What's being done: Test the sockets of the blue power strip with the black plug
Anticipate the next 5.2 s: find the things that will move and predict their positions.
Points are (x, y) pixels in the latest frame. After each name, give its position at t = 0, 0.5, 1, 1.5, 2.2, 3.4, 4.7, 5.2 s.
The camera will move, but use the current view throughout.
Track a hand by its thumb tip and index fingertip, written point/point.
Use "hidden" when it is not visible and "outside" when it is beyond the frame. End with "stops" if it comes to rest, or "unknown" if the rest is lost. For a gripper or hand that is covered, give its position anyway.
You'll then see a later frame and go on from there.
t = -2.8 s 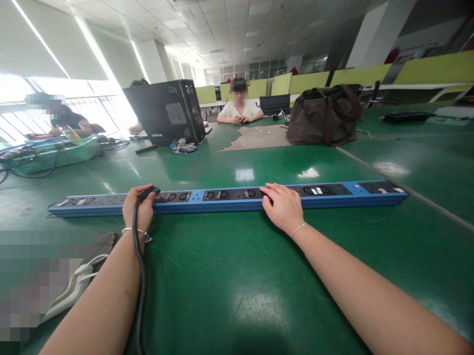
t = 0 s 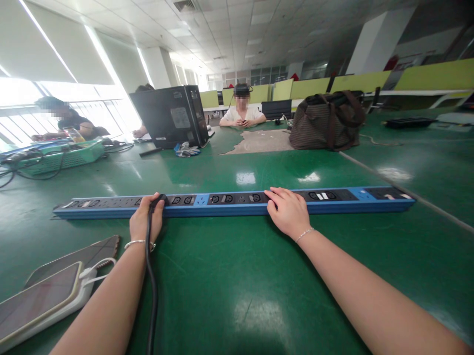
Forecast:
black power plug with cord: (161, 198) (162, 198) (165, 193) (196, 194) (201, 198) (201, 197) (232, 187) (239, 190)
left hand: (162, 202)/(158, 196) (162, 201)/(159, 194) (163, 197)/(158, 189) (195, 198)/(192, 188) (199, 204)/(201, 194) (202, 202)/(200, 194) (233, 192)/(231, 184) (240, 192)/(238, 186)

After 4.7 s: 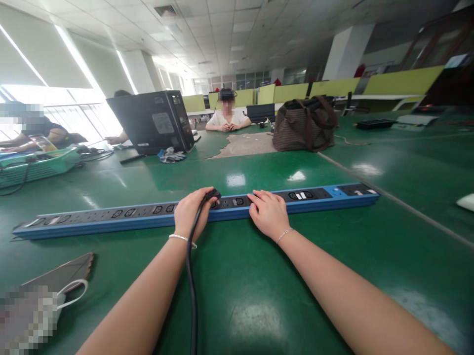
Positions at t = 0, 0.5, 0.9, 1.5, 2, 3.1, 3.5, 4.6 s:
black power plug with cord: (214, 193) (221, 195) (226, 198) (227, 200) (227, 199) (223, 198) (227, 200) (227, 202)
left hand: (215, 198)/(213, 190) (222, 197)/(220, 192) (228, 201)/(227, 194) (228, 201)/(226, 194) (227, 202)/(226, 194) (224, 201)/(223, 194) (226, 203)/(227, 196) (223, 209)/(227, 199)

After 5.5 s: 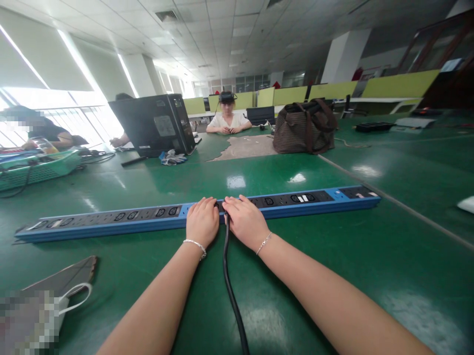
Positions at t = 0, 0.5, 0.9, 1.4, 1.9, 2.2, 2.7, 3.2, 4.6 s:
black power plug with cord: (222, 206) (222, 206) (225, 206) (225, 204) (225, 204) (225, 204) (225, 204) (224, 204) (285, 193)
right hand: (226, 213)/(221, 204) (227, 214)/(222, 204) (224, 212)/(223, 196) (227, 206)/(224, 198) (227, 207)/(224, 198) (226, 207)/(224, 197) (226, 207)/(224, 198) (227, 207)/(223, 198) (286, 194)/(282, 189)

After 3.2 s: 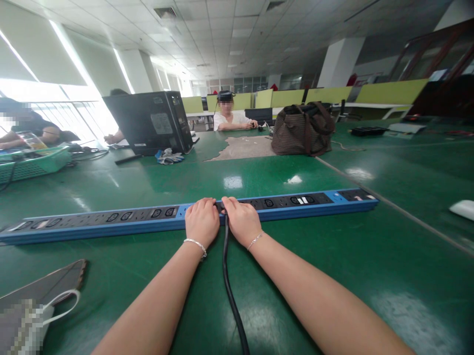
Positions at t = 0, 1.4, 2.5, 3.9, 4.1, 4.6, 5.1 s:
black power plug with cord: (223, 205) (285, 195) (283, 200) stops
right hand: (226, 209)/(222, 200) (286, 196)/(281, 190) (283, 202)/(277, 193) (281, 200)/(281, 191) stops

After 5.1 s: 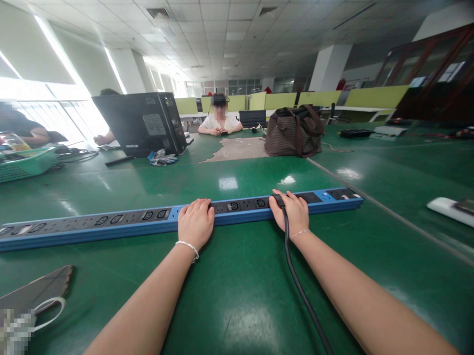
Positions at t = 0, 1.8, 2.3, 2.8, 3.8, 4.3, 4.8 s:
black power plug with cord: (278, 199) hidden (318, 191) (319, 195) (319, 194) (348, 185) (333, 188)

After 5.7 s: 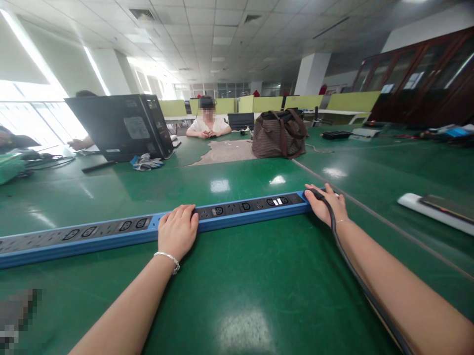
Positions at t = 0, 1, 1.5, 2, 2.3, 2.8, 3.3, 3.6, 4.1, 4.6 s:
black power plug with cord: (314, 192) (314, 194) (331, 187) (277, 191) (265, 196) (263, 201) stops
right hand: (307, 192)/(305, 187) (308, 193)/(305, 188) (336, 183)/(321, 185) (280, 188)/(274, 188) (262, 194)/(260, 192) (257, 201)/(258, 194) stops

